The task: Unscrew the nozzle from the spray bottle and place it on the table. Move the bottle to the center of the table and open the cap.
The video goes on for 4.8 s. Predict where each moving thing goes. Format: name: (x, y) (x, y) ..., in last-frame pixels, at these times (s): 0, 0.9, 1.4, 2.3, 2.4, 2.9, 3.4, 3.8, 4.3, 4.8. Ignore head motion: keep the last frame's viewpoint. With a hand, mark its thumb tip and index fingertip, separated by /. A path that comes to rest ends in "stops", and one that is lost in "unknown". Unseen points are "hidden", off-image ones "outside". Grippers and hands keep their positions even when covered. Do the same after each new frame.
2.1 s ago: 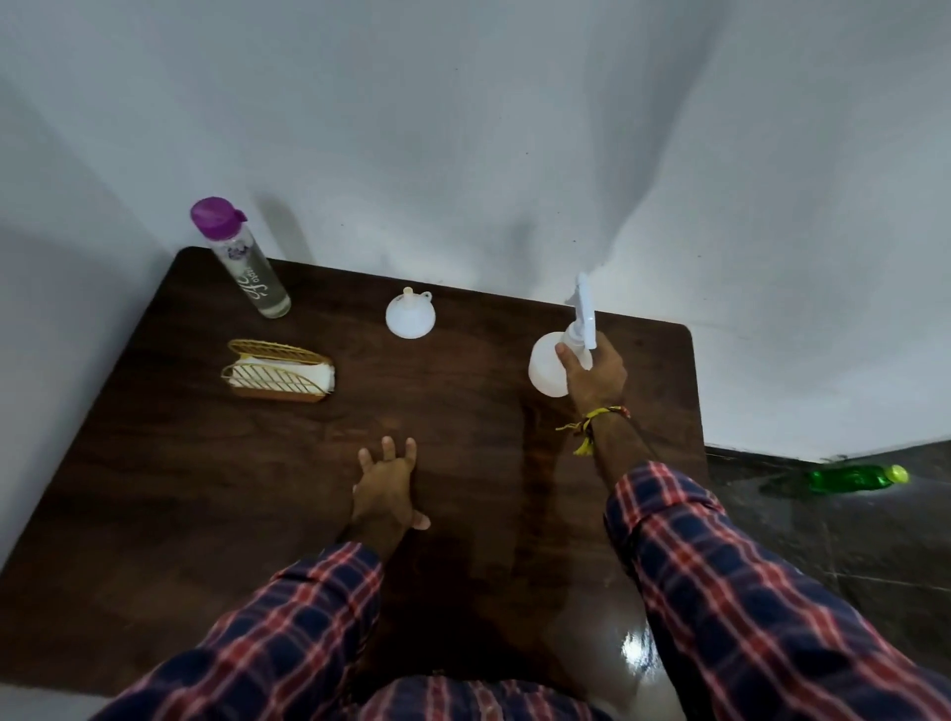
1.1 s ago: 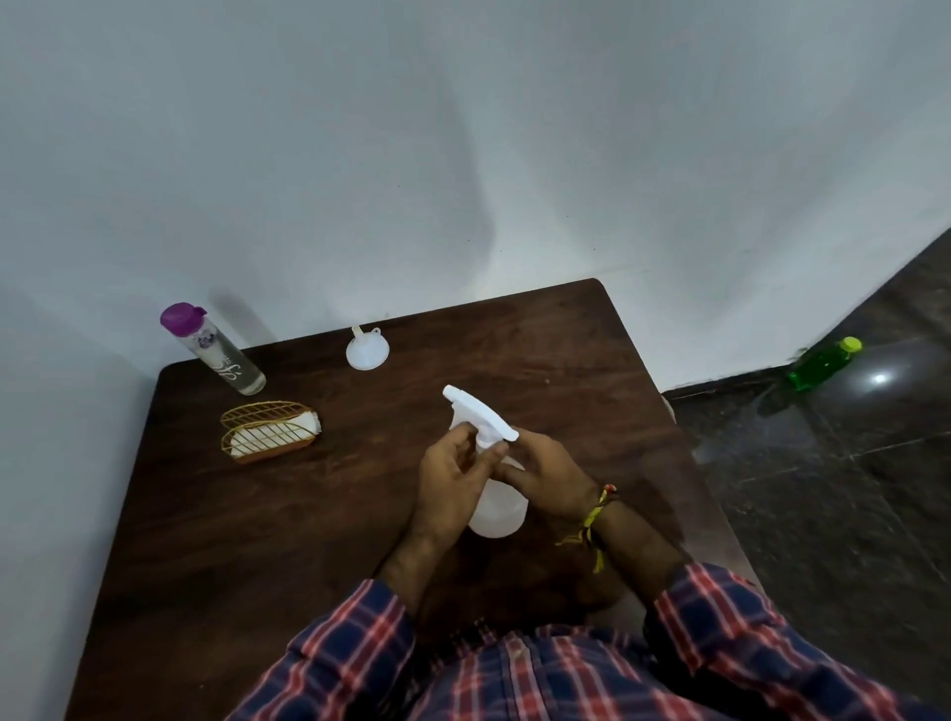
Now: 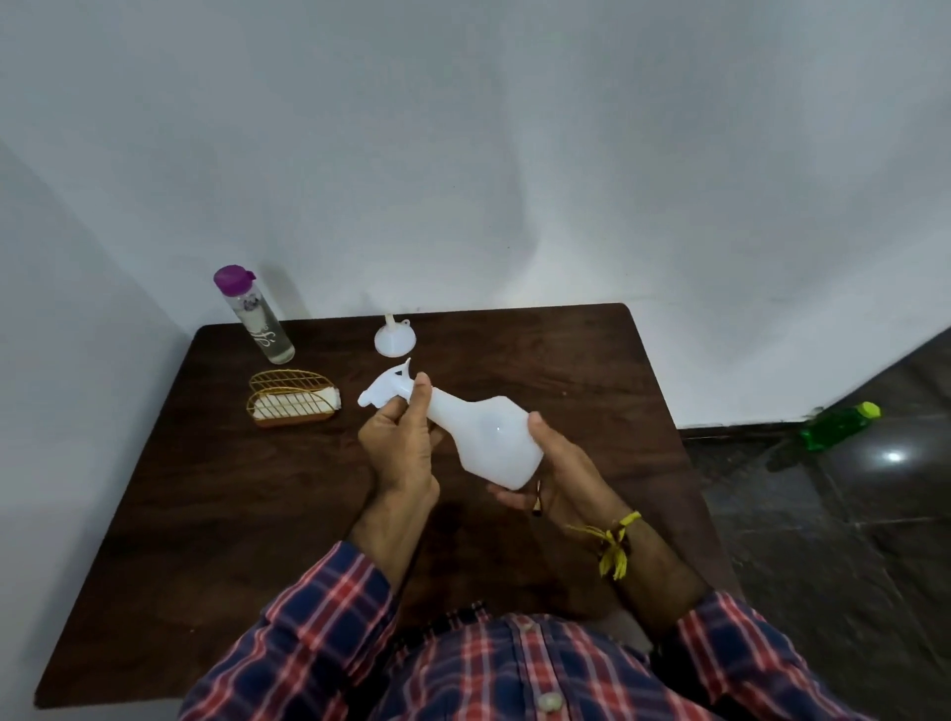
white spray bottle body: (492, 439) (504, 443) (539, 472) (543, 463) (538, 459) (523, 455) stops
white spray nozzle with tube: (386, 387) (392, 376) (341, 321) (371, 429) (388, 448) (392, 458) stops
left hand: (429, 380)/(429, 388) (433, 372)/(438, 381) (386, 322)/(388, 335) (405, 434)/(389, 451) (409, 454)/(387, 465) (406, 469)/(385, 467) (376, 493)/(367, 499) (376, 511)/(366, 508) (338, 552)/(297, 499) (323, 534)/(261, 461)
right hand: (525, 420)/(506, 426) (528, 422)/(507, 428) (530, 520)/(546, 437) (521, 498)/(562, 450) (516, 493)/(559, 446) (503, 489)/(550, 443) (505, 494)/(559, 475) (488, 509)/(506, 522) (465, 506)/(454, 515) (366, 424)/(375, 437)

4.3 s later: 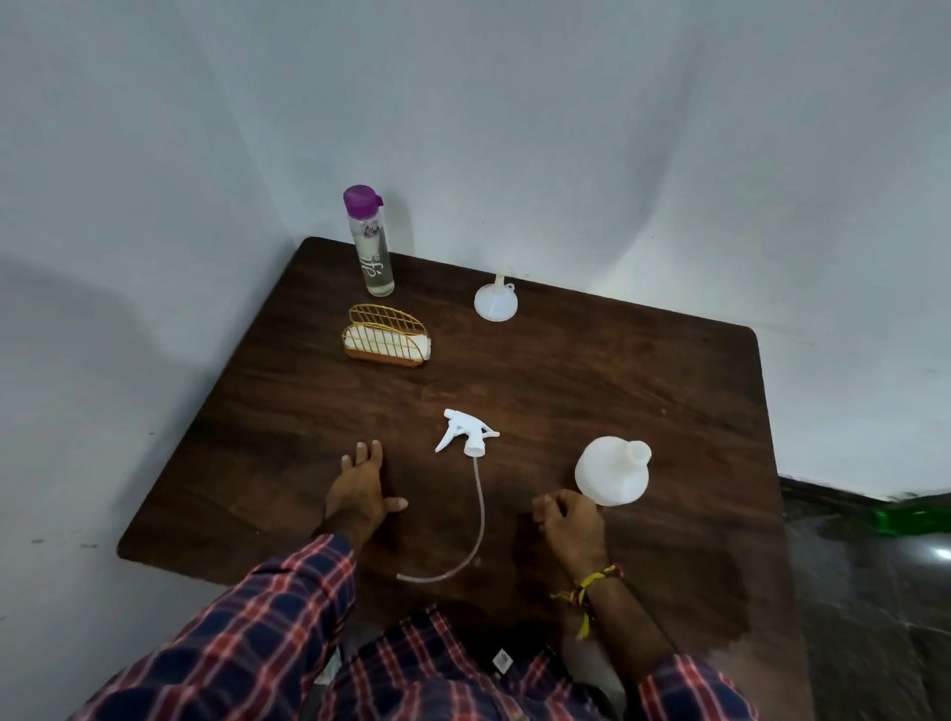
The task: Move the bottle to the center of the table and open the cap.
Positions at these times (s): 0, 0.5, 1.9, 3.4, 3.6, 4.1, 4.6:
clear printed water bottle: (373, 253) (373, 253) (456, 318) (516, 468) stops
purple bottle cap: (361, 201) (361, 201) (466, 263) (536, 438) stops
white plastic funnel: (496, 300) (496, 300) (496, 300) (496, 300) (496, 300) (493, 304) (573, 250)
left hand: (402, 503)/(373, 440) (392, 482)/(347, 392) (394, 479)/(345, 394) (433, 475)/(413, 392) (443, 492)/(414, 390) stops
right hand: (544, 504)/(532, 511) (469, 393)/(475, 410) (433, 300)/(470, 277) (535, 320)/(540, 297) (499, 312)/(504, 279) (493, 284)/(498, 279) (586, 235)/(605, 232)

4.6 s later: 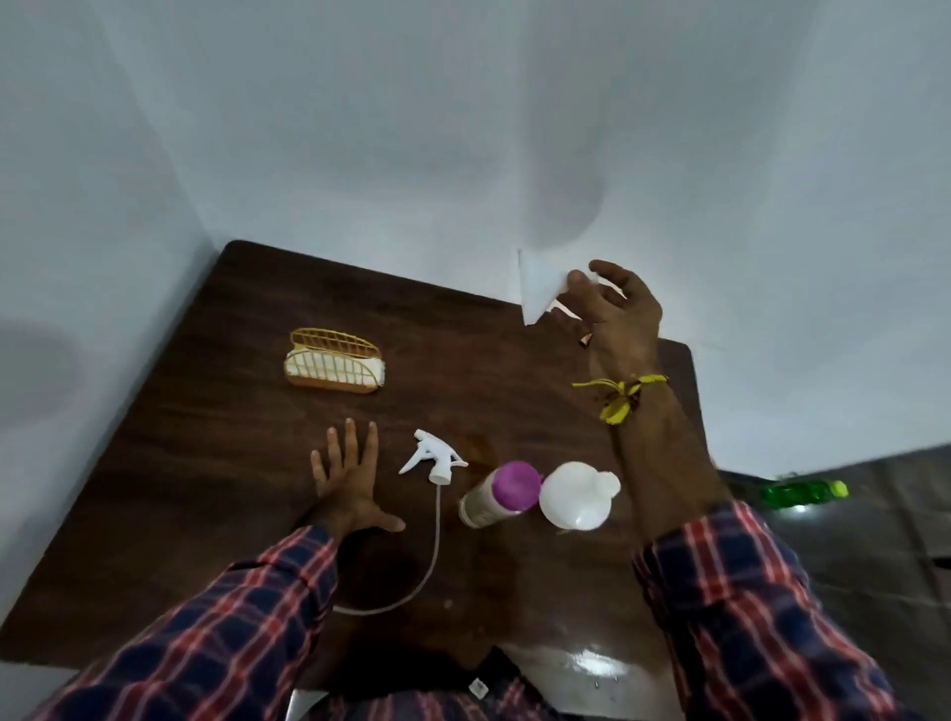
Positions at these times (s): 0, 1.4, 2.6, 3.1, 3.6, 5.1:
white spray bottle body: (576, 495) (594, 509) (605, 515) stops
clear printed water bottle: (486, 501) (486, 501) (485, 506) (486, 522) (486, 537) hidden
white plastic funnel: (550, 285) (623, 461) (632, 469) stops
left hand: (402, 529)/(367, 421) (602, 503)/(585, 471) (512, 503)/(494, 476) unknown
right hand: (568, 276)/(584, 270) (625, 453)/(624, 464) (487, 507)/(506, 455) (490, 481)/(521, 494) (488, 497)/(515, 485) unknown

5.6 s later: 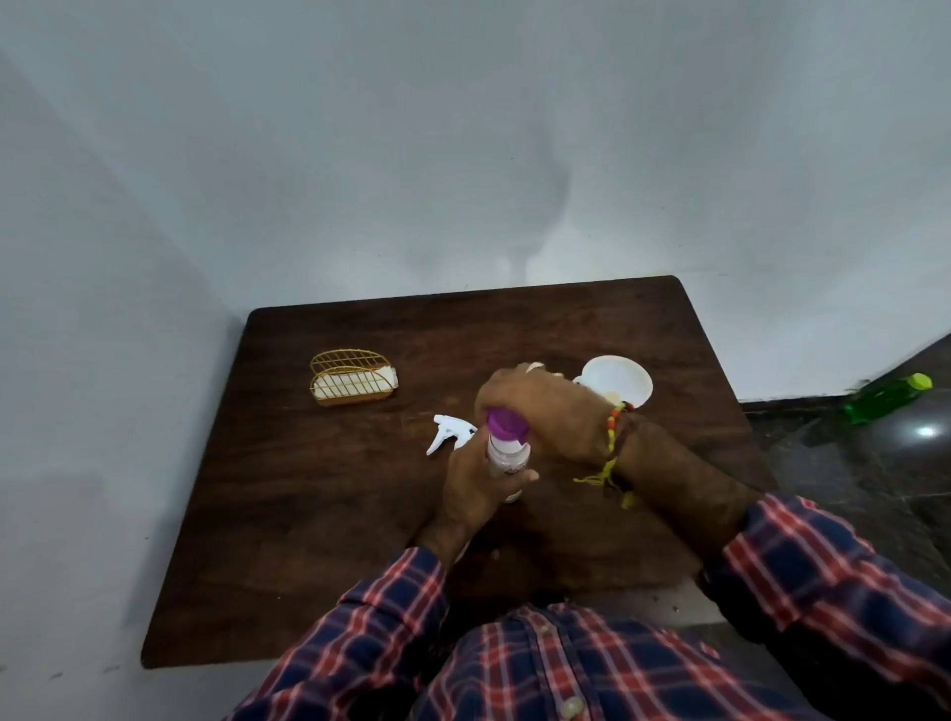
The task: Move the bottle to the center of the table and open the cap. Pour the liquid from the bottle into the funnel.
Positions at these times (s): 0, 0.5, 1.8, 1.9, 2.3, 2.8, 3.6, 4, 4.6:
clear printed water bottle: (508, 464) (494, 456) (740, 409) (726, 401) (699, 400) (722, 398) (729, 388) stops
purple bottle cap: (507, 424) (548, 488) (568, 498) stops
left hand: (541, 473)/(516, 438) (521, 466)/(499, 427) (656, 412)/(602, 332) (657, 407)/(606, 336) (653, 408)/(620, 341) stops
right hand: (514, 432)/(488, 417) (539, 509)/(551, 479) (707, 409)/(738, 368) (694, 418)/(725, 370) (675, 419)/(689, 368) (685, 411)/(686, 357) (700, 408)/(683, 352) (709, 409)/(684, 353) (710, 407)/(685, 353)

